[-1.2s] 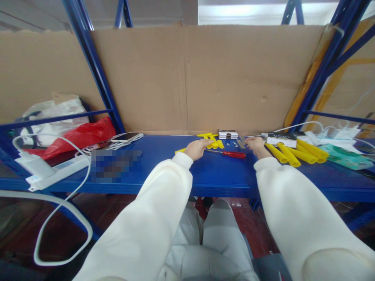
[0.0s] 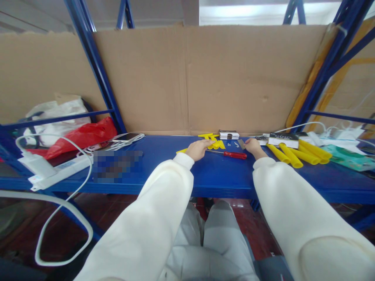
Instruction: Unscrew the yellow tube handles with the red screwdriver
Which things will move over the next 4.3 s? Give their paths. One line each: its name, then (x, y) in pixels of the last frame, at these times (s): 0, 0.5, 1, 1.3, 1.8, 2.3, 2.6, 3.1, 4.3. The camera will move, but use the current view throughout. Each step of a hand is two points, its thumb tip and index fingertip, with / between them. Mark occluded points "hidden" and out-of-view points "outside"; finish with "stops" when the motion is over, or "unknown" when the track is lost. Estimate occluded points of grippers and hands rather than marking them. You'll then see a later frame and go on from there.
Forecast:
yellow T-shaped scraper handle: (186, 150) (186, 150) (186, 150) (186, 150) (188, 150) (204, 143) (206, 142) (207, 143) (214, 138)
left hand: (204, 147)/(215, 143) (205, 147)/(216, 143) (205, 148)/(217, 142) (205, 148)/(218, 144) (204, 147)/(216, 140) (202, 146)/(213, 138) (203, 147)/(214, 139) (204, 147)/(214, 140) (204, 148)/(211, 136)
right hand: (244, 145)/(243, 145) (239, 147)/(242, 146) (240, 146)/(242, 146) (233, 139)/(231, 130) (223, 140)/(217, 137) (224, 145)/(223, 141) (224, 145)/(223, 146) (222, 147)/(222, 149) (224, 133)/(223, 130)

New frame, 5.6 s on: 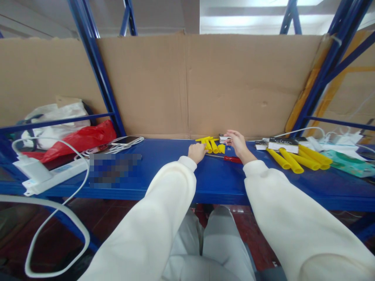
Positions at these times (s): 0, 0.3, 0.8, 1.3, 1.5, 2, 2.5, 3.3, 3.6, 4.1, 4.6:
yellow T-shaped scraper handle: (290, 159) (290, 159) (290, 159) (290, 159) (290, 159) (286, 157) (283, 127) (214, 138) (209, 138) (205, 138) (205, 143)
black and white cardboard sleeve: (283, 146) (283, 146) (283, 146) (283, 146) (283, 146) (283, 145) (284, 118) (207, 130) (209, 131) (202, 130) (201, 133)
left hand: (206, 150)/(204, 148) (202, 150)/(204, 150) (200, 150)/(203, 147) (201, 149)/(205, 142) (200, 149)/(204, 145) (201, 150)/(205, 147) (199, 148)/(202, 143) (203, 139)/(206, 140) (213, 145)/(213, 138) (206, 140)/(206, 138) unknown
right hand: (225, 133)/(226, 131) (224, 133)/(225, 133) (223, 134)/(224, 134) (234, 138)/(233, 136) (255, 143)/(260, 141) (269, 150)/(276, 149) (273, 131)/(272, 131) (212, 142)/(208, 142) (211, 145)/(205, 142) (207, 145)/(201, 143) (213, 135)/(213, 133)

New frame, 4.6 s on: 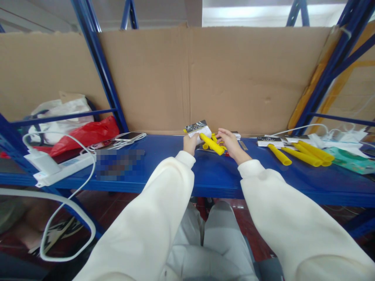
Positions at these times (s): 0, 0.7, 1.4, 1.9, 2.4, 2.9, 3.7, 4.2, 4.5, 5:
yellow T-shaped scraper handle: (207, 138) (208, 145) (209, 146) (210, 147) (211, 144) (194, 138) (193, 147) (196, 148) stops
black and white cardboard sleeve: (203, 129) (202, 133) (203, 133) (204, 134) (206, 136) (207, 136) (233, 128) (232, 129) (229, 134) (229, 131)
right hand: (215, 132)/(215, 130) (211, 135)/(216, 138) (210, 134)/(215, 137) (210, 134)/(215, 138) (212, 135)/(218, 138) (212, 132)/(219, 138) (241, 130)/(244, 130) (239, 129)/(240, 126) (236, 133)/(235, 131) (233, 135)/(232, 133)

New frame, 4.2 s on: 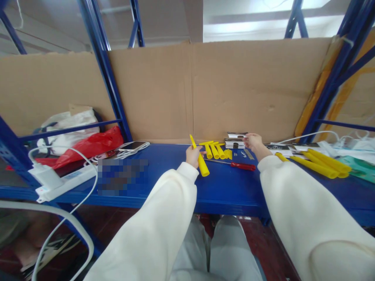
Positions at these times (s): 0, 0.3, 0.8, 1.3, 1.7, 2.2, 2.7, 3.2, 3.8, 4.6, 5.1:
yellow T-shaped scraper handle: (200, 158) (202, 160) (202, 161) (198, 161) (198, 161) (197, 160) (189, 162) (187, 165) stops
left hand: (203, 147)/(199, 145) (204, 147)/(201, 145) (206, 148)/(203, 144) (204, 150)/(201, 147) (204, 150)/(201, 146) (203, 151)/(201, 146) (195, 156)/(197, 152) (195, 160)/(196, 158) stops
right hand: (244, 137)/(244, 134) (241, 141)/(240, 138) (238, 143)/(237, 141) (236, 145)/(236, 142) (238, 143)/(237, 140) (251, 149)/(248, 148) (232, 166)/(234, 163) (236, 169)/(239, 164) (231, 163)/(234, 160) stops

